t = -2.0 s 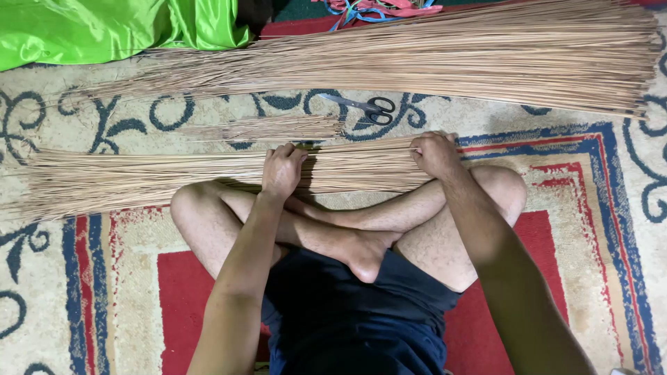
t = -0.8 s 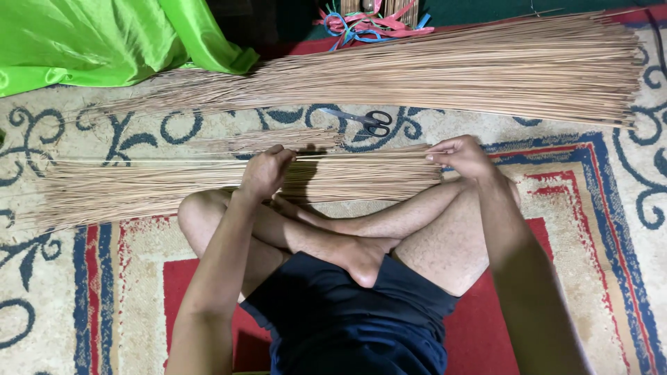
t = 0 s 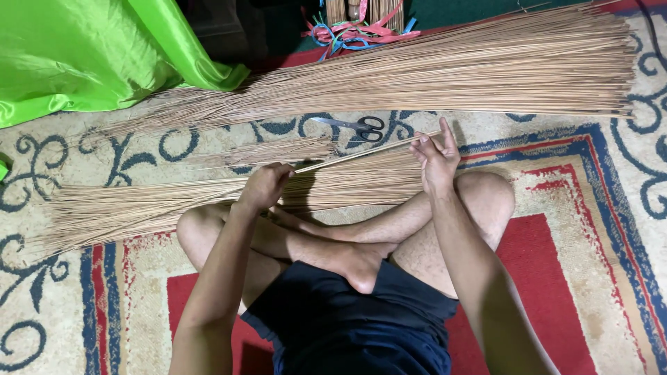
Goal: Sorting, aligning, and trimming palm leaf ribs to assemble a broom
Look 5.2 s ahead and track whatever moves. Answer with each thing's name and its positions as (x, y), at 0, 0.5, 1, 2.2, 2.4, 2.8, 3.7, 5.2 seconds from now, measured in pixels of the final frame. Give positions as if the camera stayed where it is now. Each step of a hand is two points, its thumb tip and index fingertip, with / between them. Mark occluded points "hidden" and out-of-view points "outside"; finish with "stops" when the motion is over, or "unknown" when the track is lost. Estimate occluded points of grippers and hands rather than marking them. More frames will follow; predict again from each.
few thin palm leaf ribs: (296, 171) (299, 173) (303, 169) (294, 168) (293, 166) (315, 170) (333, 171) (382, 180)
left hand: (289, 177)/(292, 176) (292, 180)/(295, 179) (294, 174)/(296, 174) (333, 177)/(331, 174) (295, 172)/(297, 172) (313, 179)/(321, 179) (312, 179)/(321, 179) (302, 191)/(304, 188)
right hand: (423, 137)/(443, 120) (424, 136)/(442, 122) (427, 137)/(445, 123) (358, 175)/(354, 175) (382, 168)/(376, 168) (348, 174)/(341, 170) (351, 182)/(344, 179) (324, 185)/(321, 188)

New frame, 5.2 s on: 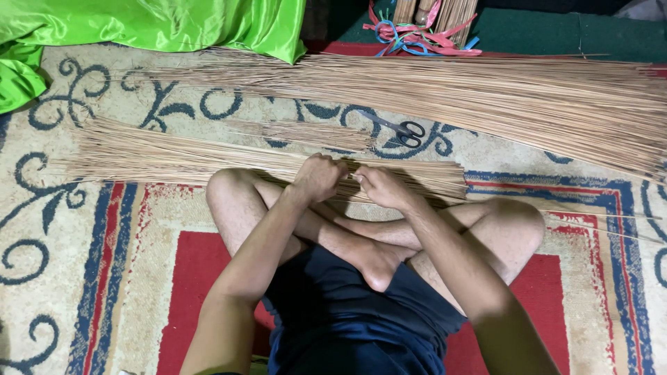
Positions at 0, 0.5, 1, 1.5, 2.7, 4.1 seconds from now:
black-handled scissors: (398, 129) (398, 129) (398, 129) (397, 126) (372, 122) (337, 121)
few thin palm leaf ribs: (417, 187) (425, 182) (428, 178) (444, 177) (429, 166) (415, 157)
left hand: (335, 180)/(336, 178) (322, 159)/(305, 154) (319, 149)/(323, 139) (318, 151)/(321, 146) (325, 149)/(325, 142) (328, 145)/(324, 139)
right hand: (361, 179)/(355, 181) (357, 164)/(351, 168) (356, 167)/(352, 174) (398, 138)/(399, 134) (381, 145)/(391, 129) (343, 136)/(364, 123)

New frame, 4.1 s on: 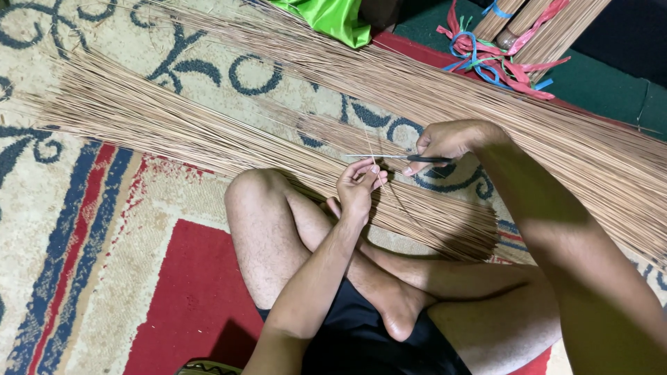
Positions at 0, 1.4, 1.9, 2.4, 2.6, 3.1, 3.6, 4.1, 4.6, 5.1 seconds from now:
black-handled scissors: (410, 158) (407, 158) (403, 154) (445, 150) stops
few thin palm leaf ribs: (474, 214) (477, 218) (474, 228) (475, 237) (471, 237) (503, 252) (501, 249) (456, 218) (425, 207) (392, 194)
left hand: (376, 168)/(372, 160) (372, 169)/(370, 162) (367, 171)/(364, 165) (364, 174)/(364, 167) (361, 173)/(361, 167) (335, 162)/(334, 157) (396, 206)/(420, 189) (351, 178)/(351, 177) (405, 208)/(404, 205) (375, 204)/(372, 195)
right hand: (407, 174)/(433, 164) (406, 174)/(429, 161) (405, 175)/(421, 162) (452, 166)/(456, 159) (452, 162)/(451, 152) (427, 212)/(423, 217) (421, 209)/(416, 211) (467, 226)/(458, 224) (430, 222)/(424, 215) (444, 223)/(439, 220)

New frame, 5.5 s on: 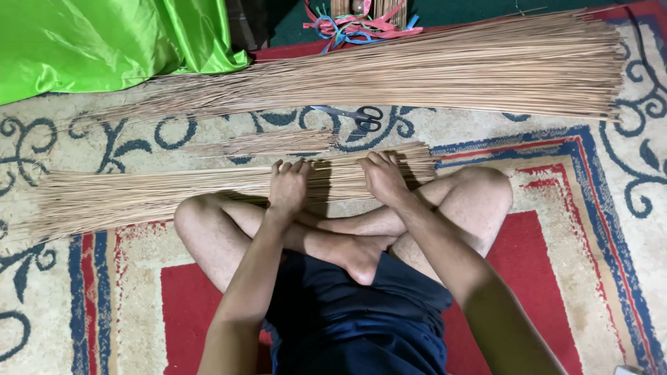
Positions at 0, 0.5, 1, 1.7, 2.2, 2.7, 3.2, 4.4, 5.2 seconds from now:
left hand: (303, 175)/(307, 169) (304, 179)/(309, 178) (306, 178)/(307, 176) (318, 179)/(311, 160) (307, 168)/(297, 148) (250, 127)/(246, 121) (241, 100)/(237, 98) (249, 101)/(252, 98) (278, 108)/(281, 104)
right hand: (365, 170)/(362, 169) (370, 173)/(366, 169) (369, 174)/(366, 169) (424, 118)/(430, 138) (369, 126)/(387, 113) (296, 120)/(297, 107) (291, 114)/(292, 101) (305, 119)/(306, 107) (321, 128)/(322, 118)

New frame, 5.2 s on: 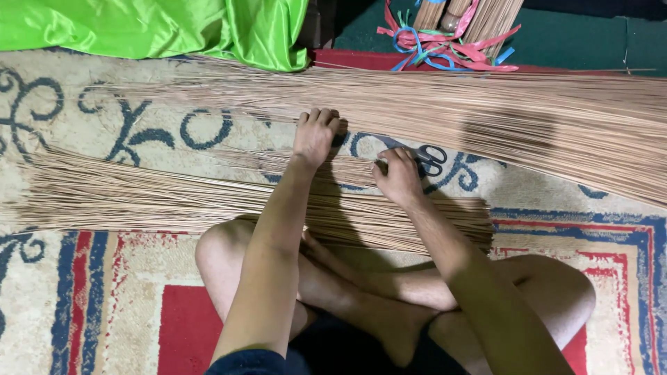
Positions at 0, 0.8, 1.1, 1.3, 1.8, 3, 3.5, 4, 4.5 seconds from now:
thin palm leaf rib: hidden (359, 118) (379, 141) (368, 169) (366, 197) (352, 203) (346, 210) (349, 202) (355, 201)
left hand: (330, 131)/(333, 127) (336, 120)/(337, 113) (348, 144)/(348, 137) (343, 176)/(349, 172) (327, 204)/(329, 198) (336, 211)/(337, 207) (395, 225)/(399, 216) (370, 210)/(366, 210) (381, 214)/(374, 212)
right hand: (375, 168)/(380, 156) (383, 172)/(388, 161) (394, 172)/(399, 156) (381, 185)/(379, 167) (425, 204)/(424, 198) (432, 216)/(432, 211) (405, 226)/(403, 222) (492, 230)/(488, 224) (487, 232)/(483, 227)

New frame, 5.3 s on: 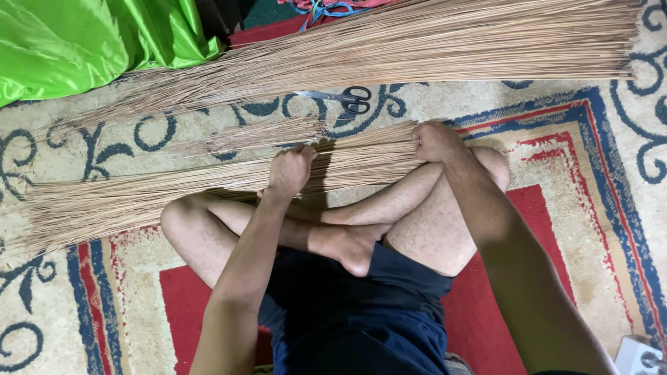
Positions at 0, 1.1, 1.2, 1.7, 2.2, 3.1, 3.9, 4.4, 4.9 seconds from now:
thin palm leaf rib: (292, 155) (286, 154) (284, 152) (278, 133) (277, 142) (268, 150) (266, 159) (298, 147) (311, 147)
left hand: (314, 157)/(310, 157) (311, 155)/(310, 154) (309, 151)/(308, 151) (303, 131)/(303, 130) (302, 140)/(303, 143) (292, 144)/(298, 151) (319, 154)/(325, 151) (307, 155)/(316, 156) (282, 160)/(288, 161)
right hand: (420, 147)/(415, 147) (415, 152)/(410, 145) (418, 142)/(411, 133) (423, 103)/(431, 101) (429, 110)/(442, 104) (421, 114)/(434, 106) (347, 152)/(344, 150) (355, 154)/(346, 141) (378, 142)/(376, 139)

